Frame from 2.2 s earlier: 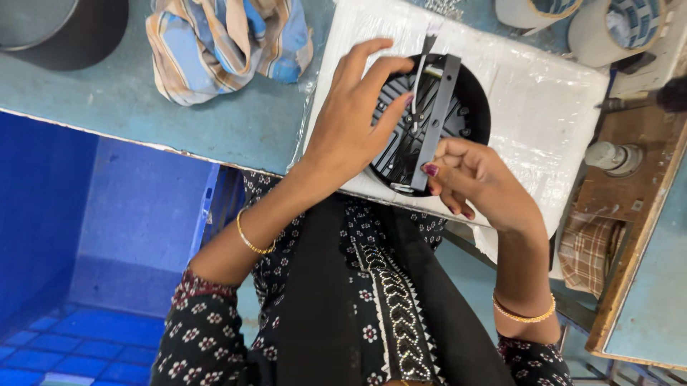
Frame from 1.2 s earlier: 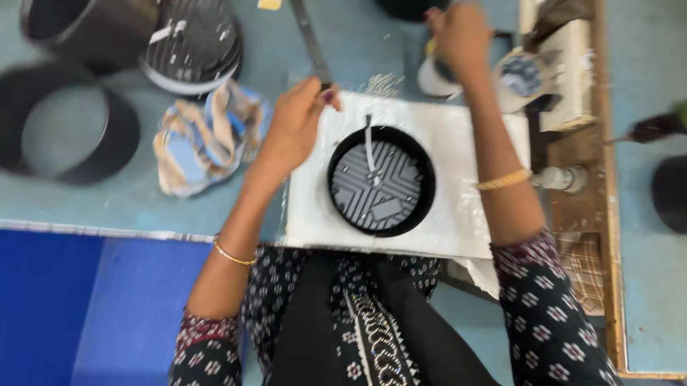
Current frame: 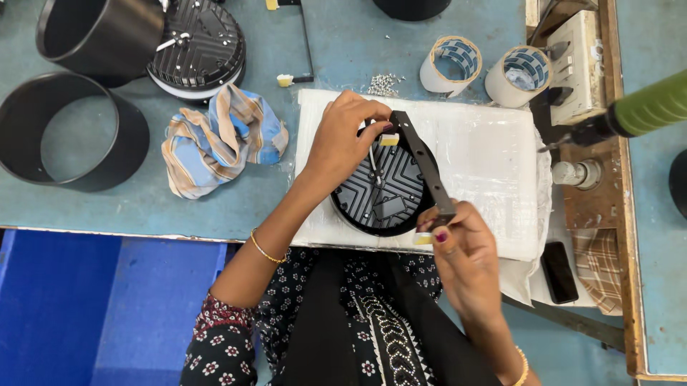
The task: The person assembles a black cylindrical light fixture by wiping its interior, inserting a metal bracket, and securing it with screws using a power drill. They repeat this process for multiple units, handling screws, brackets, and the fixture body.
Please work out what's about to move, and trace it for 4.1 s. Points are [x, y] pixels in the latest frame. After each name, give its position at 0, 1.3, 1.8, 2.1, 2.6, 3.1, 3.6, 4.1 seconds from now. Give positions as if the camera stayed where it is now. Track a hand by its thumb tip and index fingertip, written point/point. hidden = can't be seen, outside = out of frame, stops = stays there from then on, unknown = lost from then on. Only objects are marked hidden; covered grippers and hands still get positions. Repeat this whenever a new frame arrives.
black metal bracket: [423, 163] [395, 171] [400, 175] [397, 179] [395, 184] [394, 164] [394, 141] [394, 147]
left hand: [389, 125]/[389, 113] [384, 123]/[382, 113] [384, 128]/[385, 119] [404, 125]/[388, 125] [401, 131]/[394, 128] [439, 140]/[435, 119] [450, 219]/[417, 205] [446, 232]/[429, 203]
right hand: [440, 231]/[442, 228] [399, 236]/[404, 230] [400, 232]/[414, 231] [398, 233]/[411, 232] [391, 238]/[418, 234] [373, 194]/[375, 156] [329, 197]/[362, 140] [329, 201]/[362, 150]

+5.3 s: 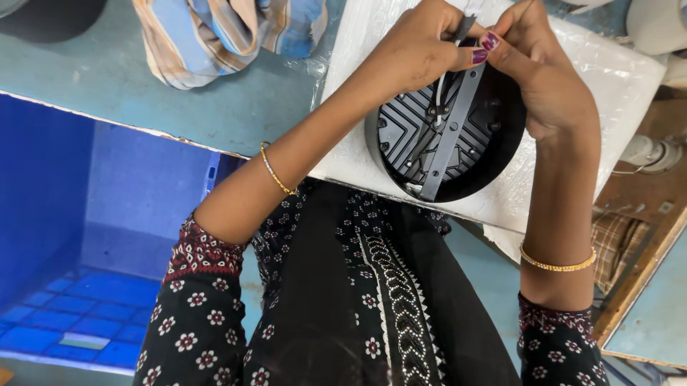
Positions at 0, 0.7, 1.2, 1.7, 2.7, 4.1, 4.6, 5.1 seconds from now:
black cylindrical light fixture: [449, 123] [451, 136] [453, 119] [487, 183] [463, 182] [459, 204] [469, 203] [467, 200]
black metal bracket: [454, 127] [454, 137] [453, 119] [488, 163] hidden hidden hidden hidden
left hand: [481, 55]/[471, 49] [474, 66]/[442, 62] [415, 200]/[409, 164] [437, 254]/[452, 236] [463, 238]/[474, 136] [466, 261]/[473, 157] [476, 261]/[484, 161] [476, 254]/[484, 158]
right hand: [486, 46]/[499, 37] [483, 55]/[487, 30] [466, 160]/[492, 137] [449, 243]/[513, 201] [435, 221]/[494, 138] [452, 238]/[492, 162] [434, 64]/[427, 40] [432, 40]/[435, 29]

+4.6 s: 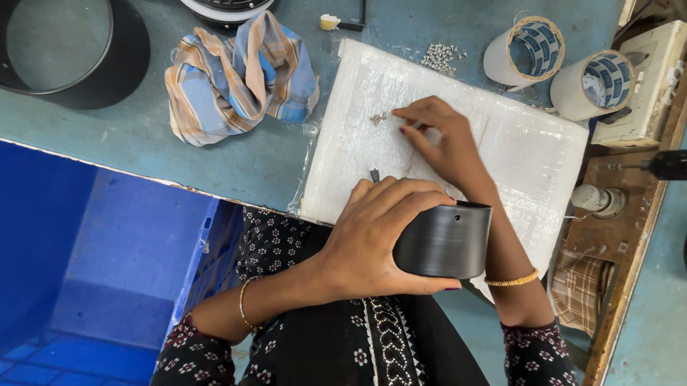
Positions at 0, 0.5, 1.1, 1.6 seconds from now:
small silver screw: hidden [397, 107] [474, 210] [474, 208]
left hand: [452, 293]/[448, 203] [451, 287]/[447, 201] [458, 291]/[453, 201] [469, 286]/[459, 197]
right hand: [406, 130]/[399, 111] [403, 111]/[404, 103] [490, 226]/[484, 210] [490, 218]/[489, 213]

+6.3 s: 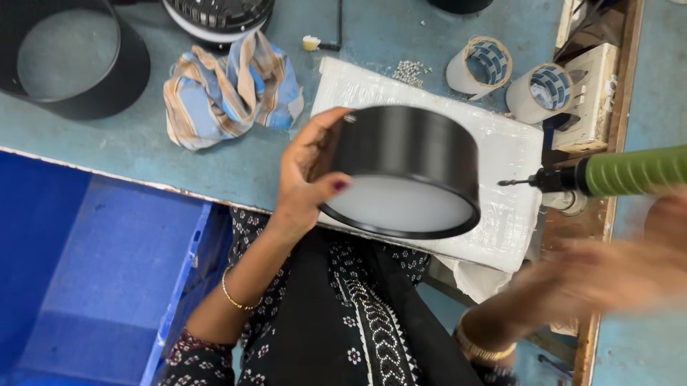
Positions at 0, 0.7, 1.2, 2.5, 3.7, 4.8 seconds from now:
black cylindrical light fixture: [397, 172] [404, 214] [395, 211] [403, 232] [401, 231] [406, 228]
small silver screw: hidden hidden hidden hidden [382, 117] [431, 199]
left hand: [349, 184]/[346, 107] [401, 268]/[411, 178] [396, 258]/[397, 168] [402, 276]/[409, 196] [397, 279]/[409, 198] [412, 270]/[422, 193]
right hand: [572, 302]/outside [397, 247]/[427, 171] [384, 238]/[410, 176] [370, 146]/[366, 126] [384, 113]/[384, 105] [438, 215]/[516, 156]

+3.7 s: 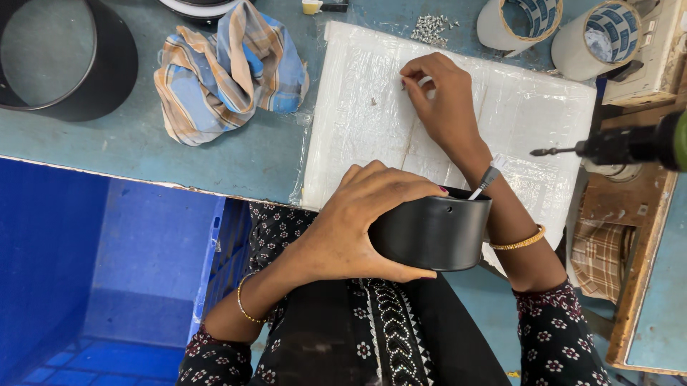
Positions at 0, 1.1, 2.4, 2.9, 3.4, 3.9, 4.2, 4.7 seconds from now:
black cylindrical light fixture: [429, 229] [435, 226] [442, 221] [443, 222] [446, 221] [449, 221] [451, 221] [447, 212]
green and black power drill: [644, 145] hidden [667, 78] [648, 212] [631, 203] [624, 204] [615, 202] [607, 185]
small silver screw: [404, 85] [465, 196] [469, 195] [471, 196] [472, 195] [478, 193] [480, 192] [477, 183]
left hand: [425, 280]/[438, 193] [441, 270]/[454, 186] [445, 271]/[456, 180] [445, 272]/[455, 180] [449, 273]/[459, 182] [453, 271]/[459, 178] [455, 267]/[462, 177] [459, 265]/[462, 152]
right hand: [406, 80]/[405, 70] [471, 209]/[578, 151] outside [676, 215]/outside outside outside outside outside

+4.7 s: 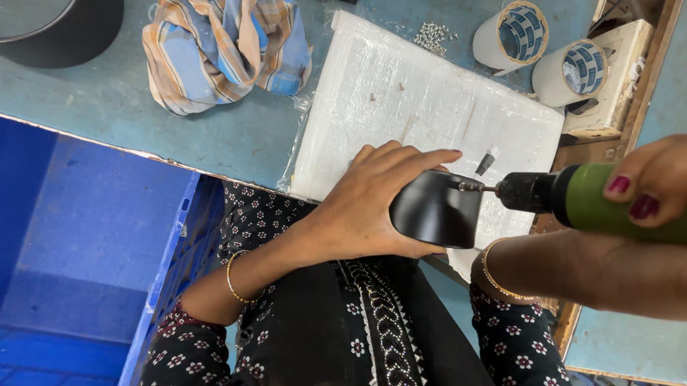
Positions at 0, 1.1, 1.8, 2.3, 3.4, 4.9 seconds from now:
black cylindrical light fixture: [435, 209] [426, 205] [432, 190] [457, 211] [647, 332] hidden
green and black power drill: [577, 196] [610, 163] outside stops
left hand: [441, 261]/[455, 154] [431, 251]/[461, 182] [408, 147]/[416, 116] [432, 171]/[432, 159] [335, 115]/[348, 114] [291, 91]/[305, 81]
right hand: outside/[684, 203] outside/[683, 172] [480, 212]/[484, 167] [518, 219]/[491, 201] [668, 377]/[674, 352] unknown

